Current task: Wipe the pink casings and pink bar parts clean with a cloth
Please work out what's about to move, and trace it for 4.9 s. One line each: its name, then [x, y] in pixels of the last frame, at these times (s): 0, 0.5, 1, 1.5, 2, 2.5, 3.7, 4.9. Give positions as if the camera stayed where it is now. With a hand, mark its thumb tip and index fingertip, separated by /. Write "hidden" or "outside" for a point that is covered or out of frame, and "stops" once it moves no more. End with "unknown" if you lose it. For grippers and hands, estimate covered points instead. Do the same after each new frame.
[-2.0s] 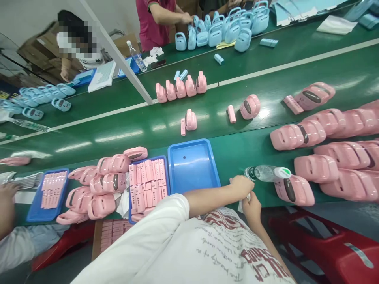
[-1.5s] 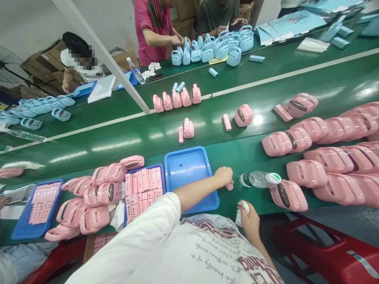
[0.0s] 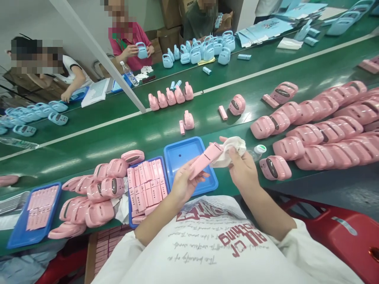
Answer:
white cloth: [230, 151] [229, 146] [203, 165] [235, 146] [207, 155] [237, 156] [208, 172] [200, 161]
pink bar part: [204, 161] [201, 165] [195, 158] [190, 162] [200, 169] [193, 160] [193, 162] [187, 152]
left hand: [195, 166]/[201, 159] [193, 168]/[204, 166] [194, 162]/[204, 164] [183, 162]/[200, 155] [195, 155]/[208, 163] [186, 152]/[206, 152] [194, 157]/[198, 158] [170, 173]/[167, 168]
right hand: [230, 147]/[219, 140] [236, 140]/[231, 129] [206, 185]/[194, 165] [247, 142]/[237, 139] [210, 163]/[202, 151] [241, 155]/[236, 149] [198, 177]/[201, 167] [198, 156]/[199, 158]

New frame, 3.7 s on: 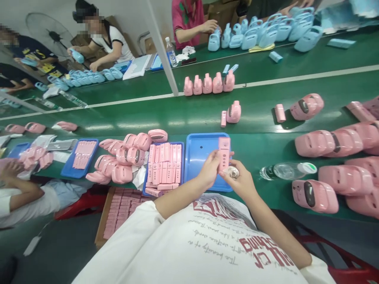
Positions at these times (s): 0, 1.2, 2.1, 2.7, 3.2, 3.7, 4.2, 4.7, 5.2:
white cloth: [233, 171] [223, 158] [261, 155] [248, 172] [238, 170] [244, 168] [267, 191] [236, 169] [250, 167]
pink bar part: [224, 155] [221, 143] stops
pink bar part: hidden [188, 162] [214, 175] [218, 169] [216, 165] [214, 166] [210, 159] [219, 161] [222, 163]
left hand: [223, 151]/[225, 153] [191, 159]/[187, 154] [211, 162]/[235, 165] [211, 161]/[228, 156] [217, 173]/[220, 151] [205, 169]/[217, 155] [201, 158]/[212, 152] [228, 183]/[215, 146] [232, 184]/[218, 144]
right hand: [221, 173]/[225, 164] [223, 152]/[222, 154] [263, 152]/[262, 146] [232, 170]/[239, 178] [225, 163]/[223, 166] [230, 161]/[229, 165] [254, 189]/[252, 194] [221, 167]/[223, 167] [235, 158]/[234, 153]

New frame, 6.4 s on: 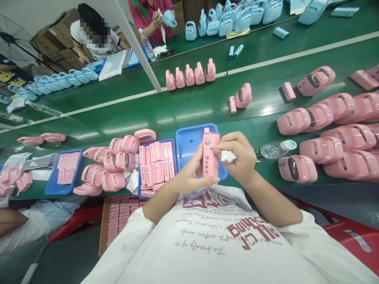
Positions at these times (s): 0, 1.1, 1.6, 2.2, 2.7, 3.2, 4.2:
white cloth: [228, 156] [235, 156] [236, 155] [211, 157] [310, 150] [280, 145] [313, 151]
pink bar part: [211, 157] [208, 157] [210, 157] [211, 174] [204, 151] [206, 150] [194, 155]
clear plastic bottle: [274, 150] [274, 150] [274, 150] [274, 150] [274, 150] [268, 149] [333, 146]
left hand: [221, 182]/[210, 136] [213, 178]/[213, 146] [215, 178]/[214, 147] [216, 173]/[218, 148] [203, 165]/[207, 148] [209, 160]/[212, 148] [186, 145]/[211, 143]
right hand: [215, 149]/[212, 149] [222, 151]/[224, 161] [216, 159]/[228, 164] [214, 158]/[203, 142] [307, 139]/[312, 126] [271, 149]/[277, 140] [335, 149]/[322, 144]

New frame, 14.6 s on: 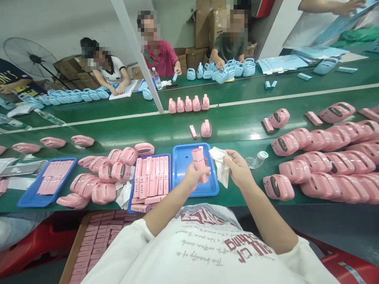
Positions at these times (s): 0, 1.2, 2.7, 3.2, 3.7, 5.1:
white cloth: [220, 165] [212, 191] hidden hidden hidden [216, 165]
pink bar part: [200, 164] [192, 167] [188, 160] [192, 161] [186, 159] [189, 161]
left hand: [211, 171]/[207, 164] [197, 163]/[202, 163] [186, 155]/[201, 152] [186, 148]/[206, 149] [182, 147]/[197, 155] [197, 165]/[189, 160]
right hand: [223, 157]/[220, 153] [223, 189]/[212, 185] unknown

